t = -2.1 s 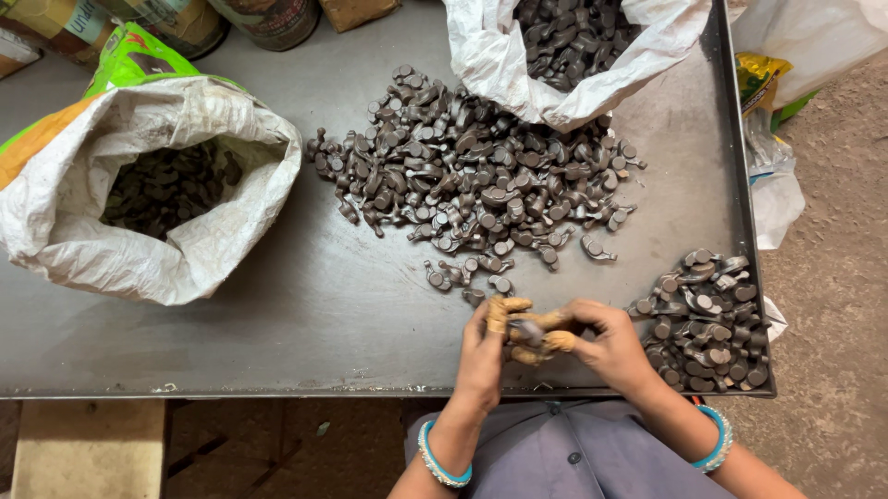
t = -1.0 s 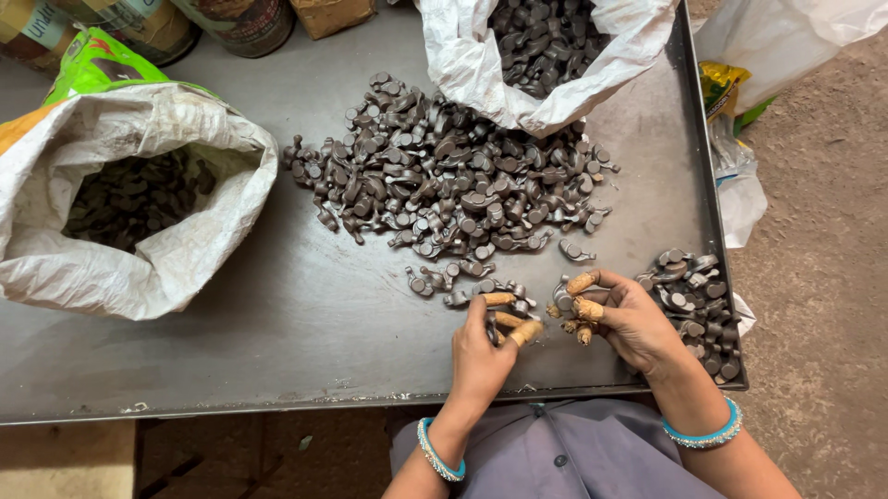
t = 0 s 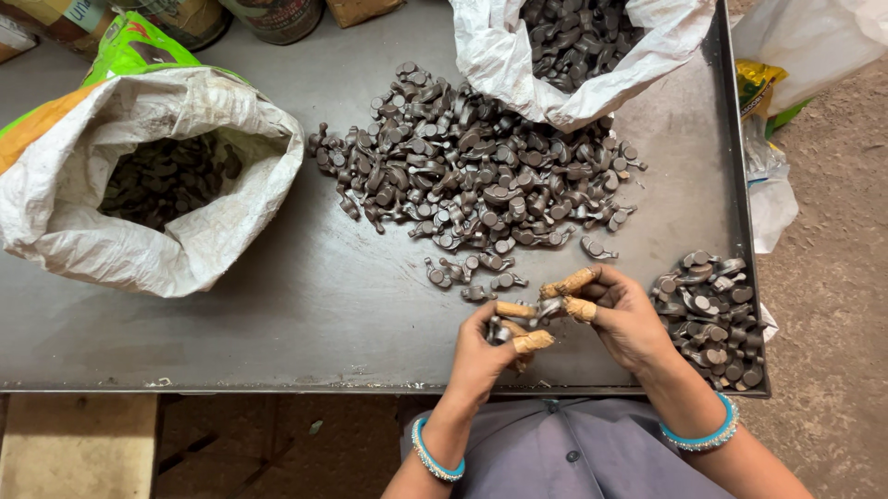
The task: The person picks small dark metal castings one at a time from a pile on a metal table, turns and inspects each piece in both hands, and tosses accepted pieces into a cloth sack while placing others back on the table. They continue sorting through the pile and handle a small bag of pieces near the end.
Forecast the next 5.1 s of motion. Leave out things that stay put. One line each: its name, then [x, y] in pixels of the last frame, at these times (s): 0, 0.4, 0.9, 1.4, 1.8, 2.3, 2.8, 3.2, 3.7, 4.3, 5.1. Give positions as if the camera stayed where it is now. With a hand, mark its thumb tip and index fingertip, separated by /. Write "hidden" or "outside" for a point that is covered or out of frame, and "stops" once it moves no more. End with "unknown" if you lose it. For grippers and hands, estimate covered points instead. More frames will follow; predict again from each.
handful of small dark metal castings: [502, 333] [518, 347] [519, 350] [477, 337] [545, 135] hidden hidden hidden hidden hidden hidden
small dark metal casting: hidden hidden hidden [528, 309] [540, 306] [554, 302] [543, 308] [550, 322] [497, 320] hidden hidden
left hand: [535, 335]/[526, 317] [528, 323]/[536, 318] [523, 319]/[537, 322] [463, 298]/[487, 311] [493, 93]/[553, 96] [545, 275]/[529, 238] [521, 315]/[514, 302] [524, 317]/[523, 303] [516, 317]/[513, 305] [690, 385]/[696, 326] [716, 458]/[736, 433]
right hand: [571, 304]/[569, 285] [572, 306]/[558, 301] [572, 307]/[565, 313] [533, 328]/[534, 291] [519, 330]/[510, 301] [575, 296]/[579, 285] [570, 303]/[562, 287] [575, 304]/[565, 305] [590, 198]/[591, 207] [709, 288]/[672, 292] outside

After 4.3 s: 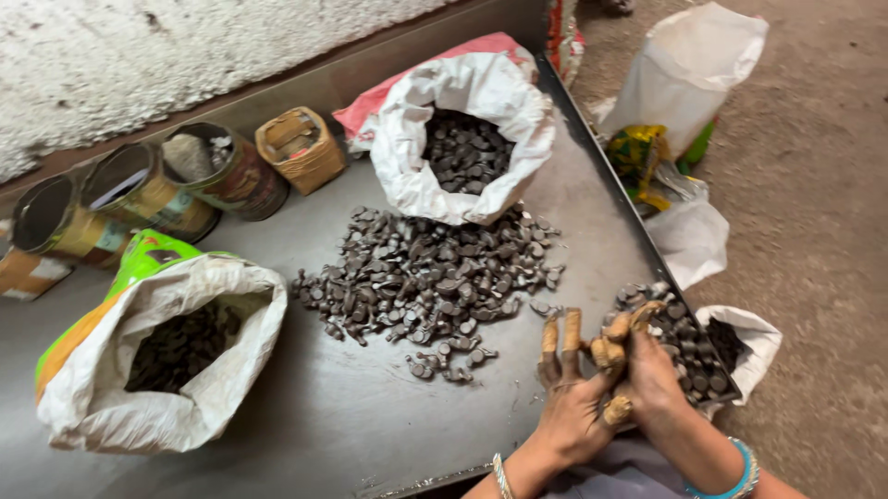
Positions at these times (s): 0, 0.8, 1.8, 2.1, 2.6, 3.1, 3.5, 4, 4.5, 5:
smartphone in an orange case: hidden hidden [695, 454] [622, 434] [623, 432] [617, 429] [622, 429] [673, 469] outside [753, 484]
left hand: [634, 399]/[627, 348] [710, 470]/[719, 439] [659, 411]/[678, 410] [635, 403]/[609, 360] [654, 437]/[594, 345] [626, 438]/[601, 341] [601, 411]/[604, 361] [679, 399]/[686, 387] [699, 484]/[696, 476] outside/[721, 476]
right hand: [641, 314]/[616, 325] [887, 375]/[843, 377] [648, 391]/[639, 392] [591, 398]/[579, 400] [596, 392]/[579, 378] [603, 386]/[579, 385] [594, 383]/[579, 394] [693, 389]/[679, 382] outside outside

